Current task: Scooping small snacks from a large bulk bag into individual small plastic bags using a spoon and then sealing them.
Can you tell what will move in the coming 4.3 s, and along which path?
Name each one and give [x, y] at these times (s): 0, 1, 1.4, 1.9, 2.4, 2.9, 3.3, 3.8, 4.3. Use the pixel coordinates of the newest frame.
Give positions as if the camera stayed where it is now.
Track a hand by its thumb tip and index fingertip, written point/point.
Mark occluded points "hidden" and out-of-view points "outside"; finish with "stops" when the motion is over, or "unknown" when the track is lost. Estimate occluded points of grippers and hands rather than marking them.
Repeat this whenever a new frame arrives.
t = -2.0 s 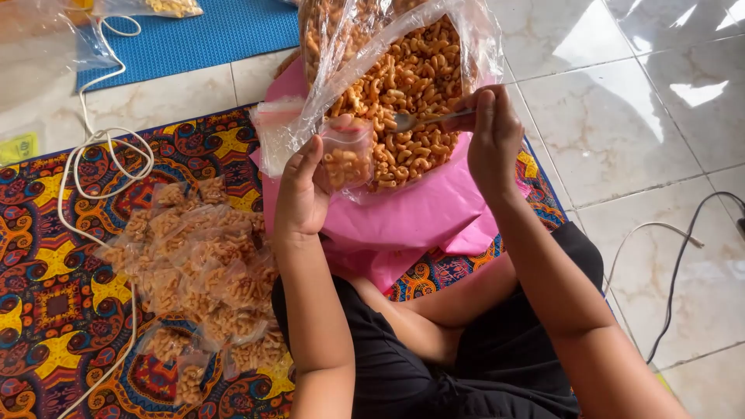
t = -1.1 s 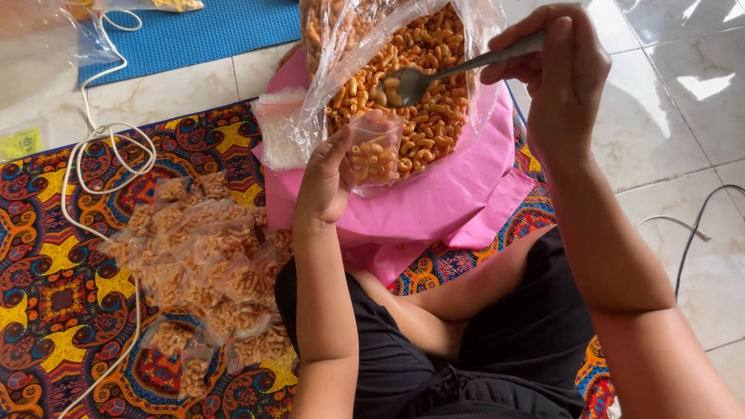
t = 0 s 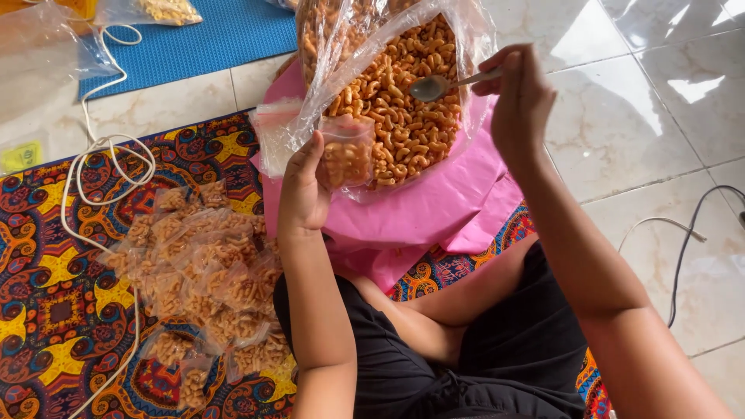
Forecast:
metal spoon: [462, 81] [438, 84] [431, 102] [461, 102] [446, 110] [447, 99] [429, 80] stops
small clear zip bag: [346, 152] [364, 161] [372, 164] [344, 155] [344, 157] [350, 163] [355, 167] [366, 163] [367, 165]
left hand: [318, 137]/[338, 130] [334, 140]/[360, 141] [349, 147]/[374, 130] [319, 140]/[340, 130] [315, 136]/[342, 135] [324, 146]/[346, 138] [329, 147]/[357, 145] [335, 147]/[351, 144] [336, 148]/[354, 143]
right hand: [512, 53]/[493, 62] [526, 40]/[496, 46] [494, 52]/[466, 63] [520, 60]/[500, 71] [502, 94]/[479, 100] [513, 78]/[495, 84] [500, 32]/[474, 45] [488, 37]/[461, 42] [487, 55]/[462, 59]

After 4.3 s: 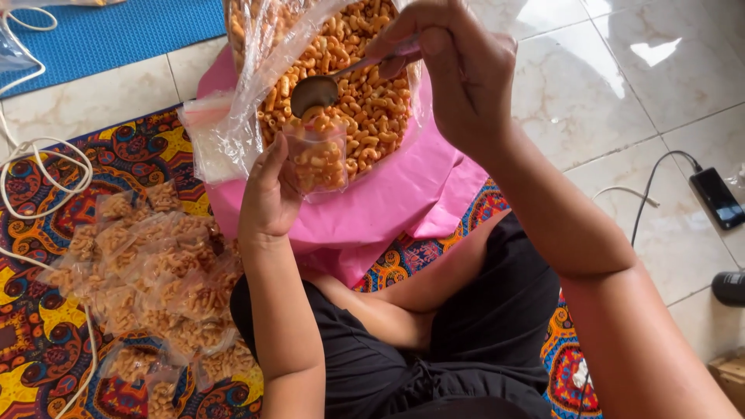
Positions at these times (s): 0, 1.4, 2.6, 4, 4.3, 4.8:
metal spoon: [361, 64] [371, 85] [387, 73] [380, 70] [355, 91] [358, 97]
small clear zip bag: [318, 156] [312, 158] [283, 152] [288, 154] [305, 157] [310, 158]
left hand: [280, 140]/[302, 132] [273, 146]/[285, 155] [249, 136]/[280, 126] [254, 139]/[278, 127] [269, 135]/[297, 138] [274, 135]/[297, 150]
right hand: [427, 29]/[400, 34] [464, 45]/[440, 49] [478, 21]/[451, 34] [453, 43]/[437, 49] [431, 52]/[406, 56] [436, 65]/[416, 66]

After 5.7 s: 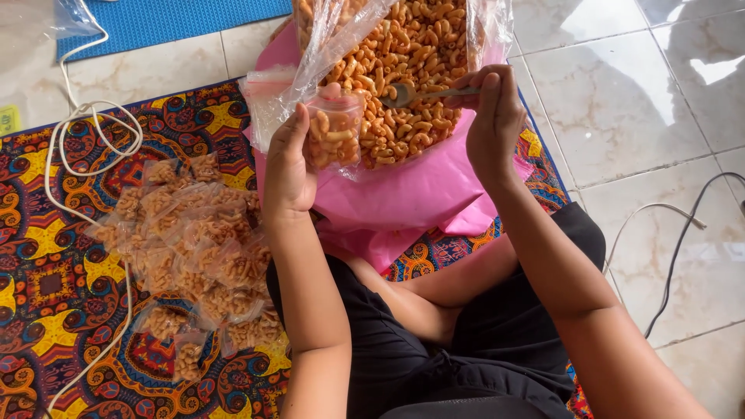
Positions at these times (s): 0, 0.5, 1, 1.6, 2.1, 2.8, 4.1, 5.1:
metal spoon: [440, 93] [448, 80] [414, 83] [429, 82] [434, 83] [430, 88] [454, 180] hidden
small clear zip bag: [334, 133] [340, 132] [357, 139] [364, 139] [365, 144] [357, 145] [378, 148] [390, 147]
left hand: [297, 110]/[320, 127] [311, 112]/[333, 111] [327, 117]/[346, 134] [353, 137]/[363, 116] [359, 140]/[363, 110] [354, 135]/[357, 103] [368, 130]/[379, 119] [391, 141]/[390, 136]
right hand: [491, 76]/[476, 85] [522, 62]/[500, 66] [487, 62]/[460, 63] [523, 48]/[494, 50] [530, 45]/[501, 50] [535, 49]/[511, 61] [398, 136]/[401, 128] [413, 133]/[418, 133]

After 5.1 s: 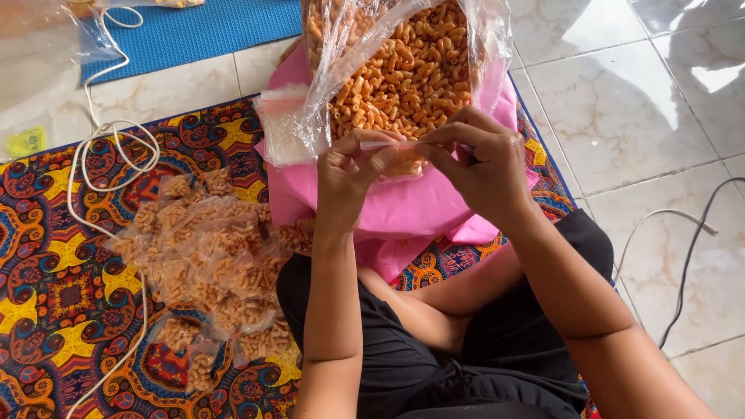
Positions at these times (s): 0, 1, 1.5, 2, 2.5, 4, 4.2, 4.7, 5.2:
metal spoon: hidden hidden hidden [502, 151] [503, 126] [434, 97] [419, 97] [439, 80] [429, 106]
small clear zip bag: [399, 158] [386, 228] [207, 287] hidden hidden hidden hidden hidden hidden
small clear zip bag: hidden hidden hidden hidden [271, 115] [247, 106] [232, 114] [269, 115] [368, 156]
left hand: [400, 153]/[399, 147] [373, 216]/[379, 207] [192, 290]/[177, 287] [261, 131]/[258, 128] [269, 104]/[252, 115] [217, 116]/[214, 116] [206, 122]/[195, 122] [228, 116]/[239, 112] [369, 147]/[357, 123]
right hand: [421, 144]/[426, 144] [417, 214]/[417, 213] [456, 190]/[438, 185] [551, 131]/[524, 137] [556, 114]/[537, 119] [462, 87]/[447, 96] [447, 94]/[433, 103] [481, 81]/[455, 79] [401, 130]/[396, 119]

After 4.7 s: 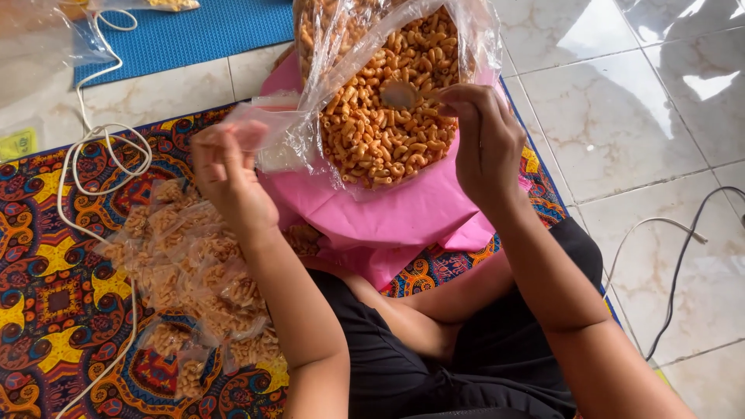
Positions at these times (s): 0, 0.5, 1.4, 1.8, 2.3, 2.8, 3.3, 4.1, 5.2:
metal spoon: [428, 100] [418, 125] [430, 134] [499, 178] [497, 179] [495, 179] [505, 172] [433, 154] [502, 170]
small clear zip bag: [263, 130] [359, 172] [379, 138] [386, 117] [383, 107] [367, 143] [370, 152] [369, 130] [381, 135]
left hand: [223, 132]/[234, 127] [360, 164]/[348, 140] [388, 158]/[389, 149] [386, 156]/[388, 161] [386, 157]/[387, 160] [384, 157]/[387, 164] [390, 168]/[393, 161] [394, 160]/[394, 167] [383, 174]/[388, 186]
right hand: [468, 102]/[444, 99] [391, 147]/[387, 137] [396, 148]/[399, 139] [390, 164]/[397, 159] [395, 167]/[392, 149] [397, 162]/[389, 160] [400, 158]/[398, 154] [400, 162]/[399, 158] [403, 149]/[396, 146]

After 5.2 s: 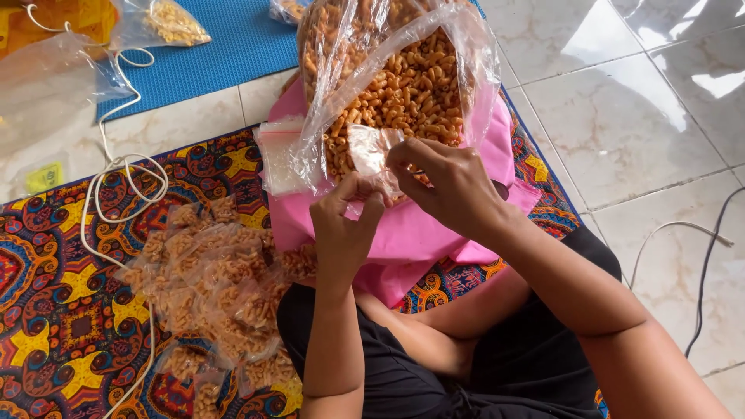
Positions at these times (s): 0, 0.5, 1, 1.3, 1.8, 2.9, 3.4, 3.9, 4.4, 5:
metal spoon: [495, 187] [469, 170] [443, 152] hidden hidden [469, 158] [451, 91] [425, 113] [452, 98] [419, 116]
small clear zip bag: [376, 157] [373, 172] [378, 172] [379, 172] [388, 213] [398, 197] [376, 200] [373, 198] [372, 193] [379, 192]
left hand: [379, 194]/[385, 205] [364, 178]/[366, 175] [340, 165]/[356, 168] [335, 170]/[357, 165] [337, 187]/[386, 183] [384, 192]/[401, 178] [358, 186]/[372, 168] [355, 179]/[373, 165] [351, 171]/[367, 159] [358, 171]/[370, 167]
right hand: [398, 169]/[391, 167] [405, 178]/[388, 188] [406, 155]/[399, 167] [394, 169]/[403, 163] [405, 222]/[404, 200] [440, 129]/[427, 139] [487, 69]/[473, 70] [468, 92]/[458, 93] [504, 60]/[496, 57] [455, 85]/[449, 81]

